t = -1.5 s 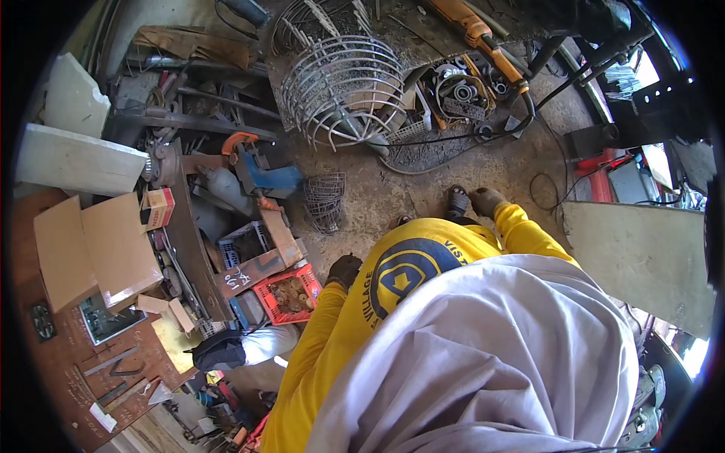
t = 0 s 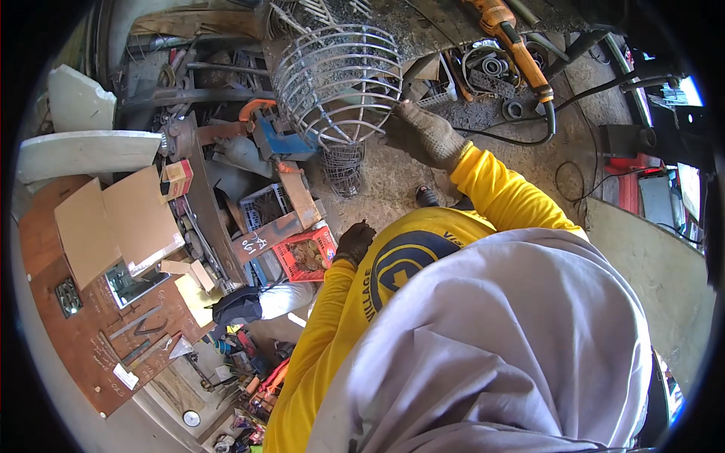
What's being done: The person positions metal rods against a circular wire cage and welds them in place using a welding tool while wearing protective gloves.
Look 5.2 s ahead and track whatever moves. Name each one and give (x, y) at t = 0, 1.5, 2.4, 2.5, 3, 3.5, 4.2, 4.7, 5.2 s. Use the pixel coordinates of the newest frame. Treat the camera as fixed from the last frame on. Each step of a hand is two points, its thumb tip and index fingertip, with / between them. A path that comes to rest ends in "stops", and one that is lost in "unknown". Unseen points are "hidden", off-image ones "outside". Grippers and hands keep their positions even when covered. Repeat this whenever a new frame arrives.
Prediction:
large round wire cage: (339, 85) (362, 76) (352, 86) (349, 88) (346, 93) (349, 87) (342, 86) stops
thin metal rod: (428, 22) (428, 22) (428, 22) (428, 22) (428, 22) (428, 22) (428, 22) (422, 16) (362, 66)
left hand: (372, 230)/(371, 230) (361, 216)/(361, 213) (380, 229)/(380, 226) (379, 232)/(380, 229) (384, 234)/(386, 231) (375, 227)/(378, 228) (384, 229)/(384, 227) (381, 214)/(381, 208) (375, 155)/(364, 136)
right hand: (404, 103)/(381, 103) (423, 126)/(428, 115) (399, 109)/(399, 81) (398, 108)/(399, 81) (405, 107)/(397, 84) (401, 108)/(402, 87) (447, 38)/(449, 28) (453, 42)/(456, 32) (403, 143)/(394, 107)

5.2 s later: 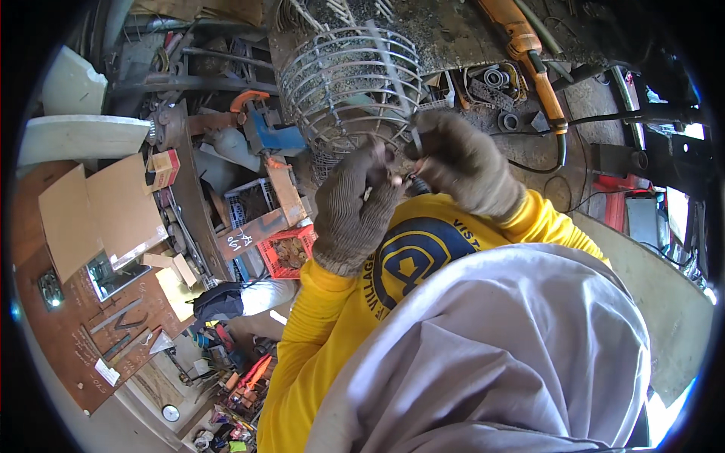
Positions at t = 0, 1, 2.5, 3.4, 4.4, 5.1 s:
thin metal rod: (394, 82) (359, 116) (347, 117) (352, 115) (351, 134) (364, 127)
left hand: (391, 175)/(379, 152) (350, 179)/(342, 143) (358, 180)/(349, 150) (358, 184)/(347, 151) (369, 167)/(356, 150) (350, 170)/(341, 151)
right hand: (422, 165)/(414, 125) (412, 117)/(401, 119) (417, 114)/(408, 114) (412, 112)/(406, 121) (616, 144)/(622, 130) (655, 112)/(668, 134)

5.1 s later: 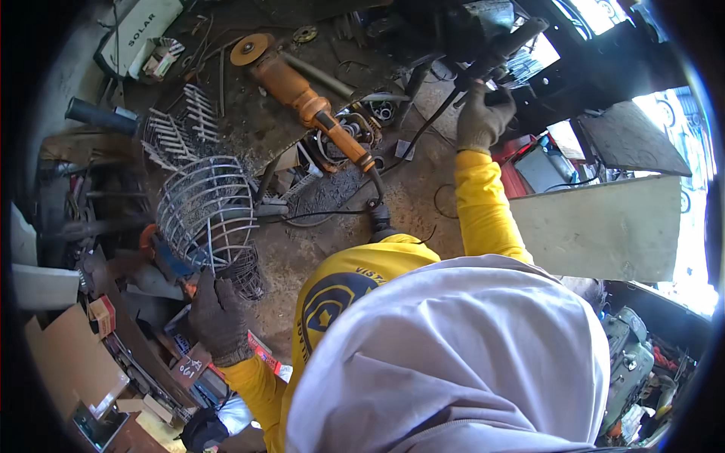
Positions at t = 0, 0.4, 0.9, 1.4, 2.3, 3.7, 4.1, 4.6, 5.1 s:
welding electrode holder: (501, 51) (495, 62) (512, 74) (384, 133) (311, 179) stops
right hand: (473, 79)/(500, 88) (457, 66)/(476, 67) (531, 59)/(513, 51) (400, 196)/(392, 173) (337, 223)/(335, 192) (335, 227)/(331, 198) stops

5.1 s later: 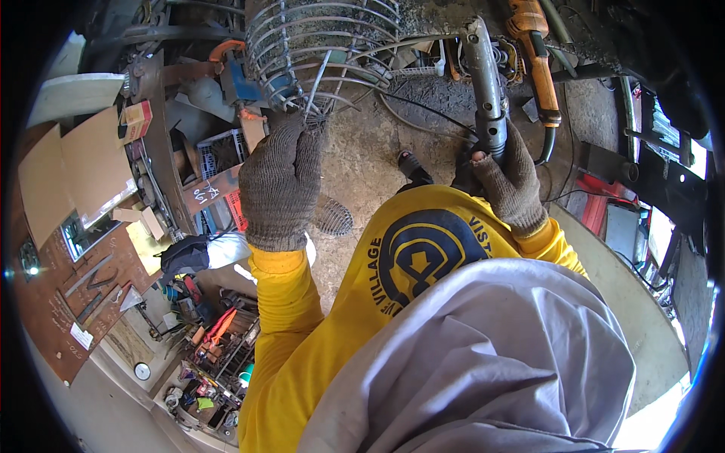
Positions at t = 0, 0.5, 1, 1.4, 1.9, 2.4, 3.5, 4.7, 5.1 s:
welding electrode holder: (486, 89) (489, 89) (488, 90) (485, 91) (486, 93) (535, 68) hidden (485, 91) (489, 93)
right hand: (475, 155)/(486, 120) (478, 156)/(489, 119) (477, 156)/(489, 119) (473, 158)/(490, 116) (472, 158)/(490, 117) (498, 132)/(531, 95) (479, 90)/(517, 47) (472, 162)/(490, 119) (476, 157)/(486, 123)

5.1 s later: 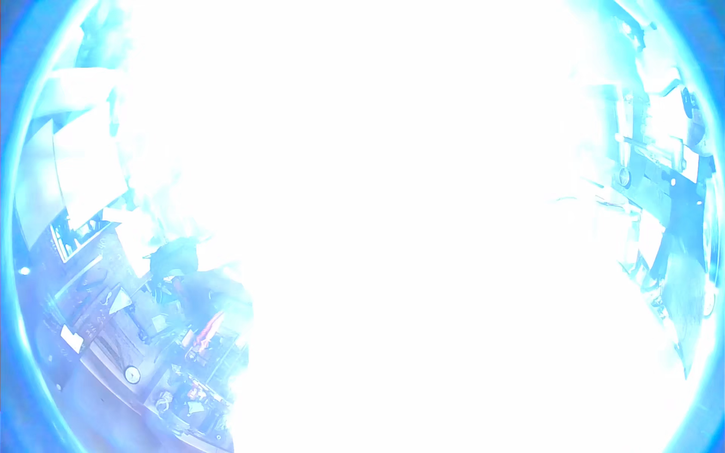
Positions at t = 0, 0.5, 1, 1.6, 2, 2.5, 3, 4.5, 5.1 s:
welding electrode holder: (488, 99) (493, 102) (485, 99) (482, 98) (486, 95) (486, 96) (507, 96) (486, 95) (486, 92)

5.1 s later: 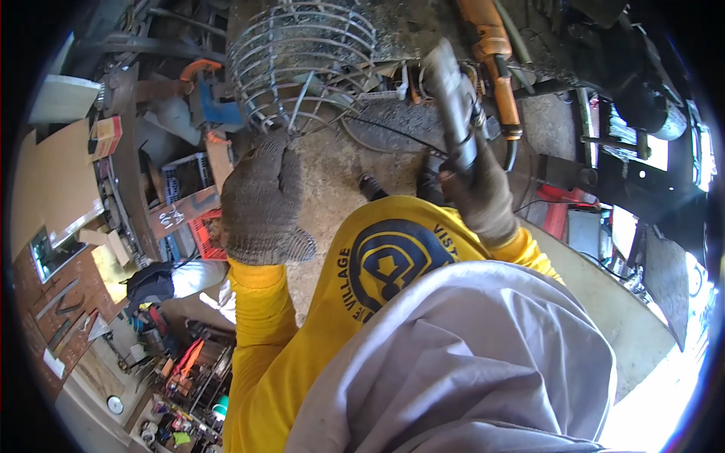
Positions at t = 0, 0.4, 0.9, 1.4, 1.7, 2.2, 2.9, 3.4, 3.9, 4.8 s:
welding electrode holder: (453, 105) (516, 109) (463, 37) (454, 35) (447, 37) (478, 66) (514, 107) (463, 114) (454, 114) (451, 113)
right hand: (445, 173)/(460, 130) (470, 166)/(495, 127) (449, 90)/(482, 55) (445, 85)/(464, 65) (439, 83)/(461, 52) (460, 97)/(459, 68) (468, 162)/(479, 135) (448, 170)/(445, 148) (443, 170)/(438, 146) (442, 166)/(437, 144)

